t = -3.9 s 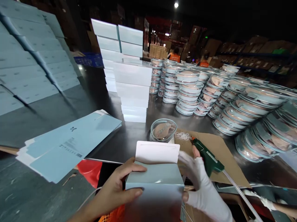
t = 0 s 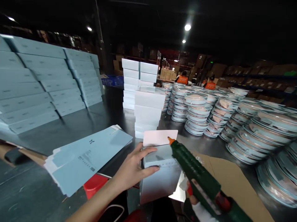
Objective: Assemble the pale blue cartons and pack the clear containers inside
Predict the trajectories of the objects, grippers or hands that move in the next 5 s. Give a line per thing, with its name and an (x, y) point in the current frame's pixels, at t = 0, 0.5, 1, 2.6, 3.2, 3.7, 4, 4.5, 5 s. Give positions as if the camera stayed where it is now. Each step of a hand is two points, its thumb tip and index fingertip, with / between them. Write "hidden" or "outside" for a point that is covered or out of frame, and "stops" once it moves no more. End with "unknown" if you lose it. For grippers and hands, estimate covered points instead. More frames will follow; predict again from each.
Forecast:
pale blue carton: (159, 170) (163, 171) (159, 170) (192, 102) (151, 85) stops
pale blue carton: (90, 156) (90, 156) (90, 156) (90, 156) (95, 153) (116, 160) (131, 188) (153, 166) (155, 177)
green hot glue gun: hidden hidden (218, 180) (220, 189) stops
left hand: (155, 166)/(157, 150) (160, 169)/(161, 154) (148, 173)/(154, 156) (117, 143)/(120, 137) (92, 135)/(86, 132) (98, 150)/(92, 147) (113, 174)/(116, 165) (139, 162)/(137, 135) (145, 156)/(146, 149)

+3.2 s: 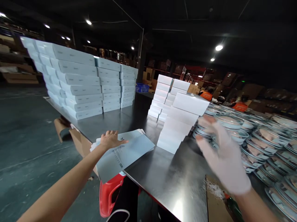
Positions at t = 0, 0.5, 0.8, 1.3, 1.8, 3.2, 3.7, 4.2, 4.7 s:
pale blue carton: (123, 153) (145, 167) (156, 202) (180, 186) (184, 201) (179, 218) outside outside outside
green hot glue gun: (234, 210) (234, 210) (234, 210) (234, 210) (234, 210) hidden hidden outside outside
left hand: (124, 135)/(120, 131) (136, 154)/(130, 149) (149, 182)/(152, 174) (172, 178)/(168, 149) (182, 174)/(180, 166) outside/(183, 204) outside/(178, 204) outside/(165, 208) outside/(167, 200)
right hand: (197, 132)/(198, 118) (189, 196)/(202, 190) outside/(182, 208) (220, 195)/(242, 171) (219, 192)/(239, 182) unknown

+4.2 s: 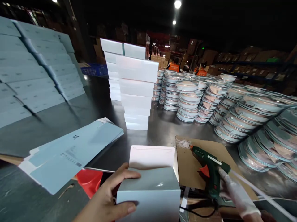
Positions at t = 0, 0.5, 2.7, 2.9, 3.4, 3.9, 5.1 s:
pale blue carton: (149, 191) (153, 198) (150, 153) (156, 155) (148, 146) (148, 146) (152, 152)
clear oval container: (187, 86) (187, 86) (214, 116) (206, 131) (145, 134) hidden hidden
green hot glue gun: (211, 168) (211, 161) (211, 161) (211, 161) (211, 161) (211, 161) (180, 152)
left hand: (135, 201)/(136, 176) (137, 195)/(127, 172) (132, 148)/(148, 139) (143, 148)/(151, 136) (128, 159)/(127, 133) (136, 140)/(142, 140) (153, 150)/(154, 137)
right hand: (214, 166)/(213, 170) (168, 205)/(171, 163) (197, 102)/(198, 110) (173, 125)/(159, 106) (169, 148)/(170, 128) (190, 150)/(196, 140) (184, 163)/(182, 148)

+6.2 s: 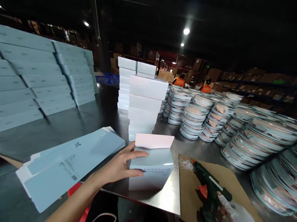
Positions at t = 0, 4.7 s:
pale blue carton: (151, 163) (91, 54)
pale blue carton: (73, 163) (76, 144)
left hand: (142, 172)/(148, 155) (101, 161)/(102, 143)
right hand: (219, 184)/(215, 188) (113, 112)/(115, 114)

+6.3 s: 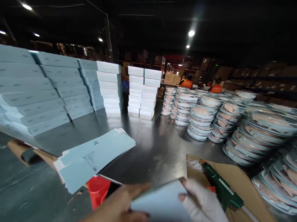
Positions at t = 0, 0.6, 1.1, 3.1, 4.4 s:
pale blue carton: (162, 204) (163, 186) outside (162, 219) (159, 207)
green hot glue gun: (222, 188) (222, 188) (222, 193) (224, 209) (224, 209)
left hand: (147, 208)/(157, 182) (149, 160)/(151, 152) outside/(161, 205) (145, 221)/(152, 199) (147, 219)/(164, 181)

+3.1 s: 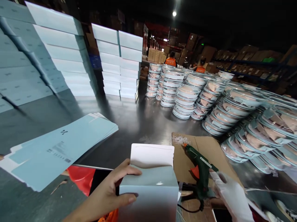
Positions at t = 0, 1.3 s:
pale blue carton: (149, 188) (146, 182)
left hand: (133, 194)/(139, 174) (135, 192)/(150, 158)
right hand: (204, 166)/(205, 170) (185, 162)/(174, 164)

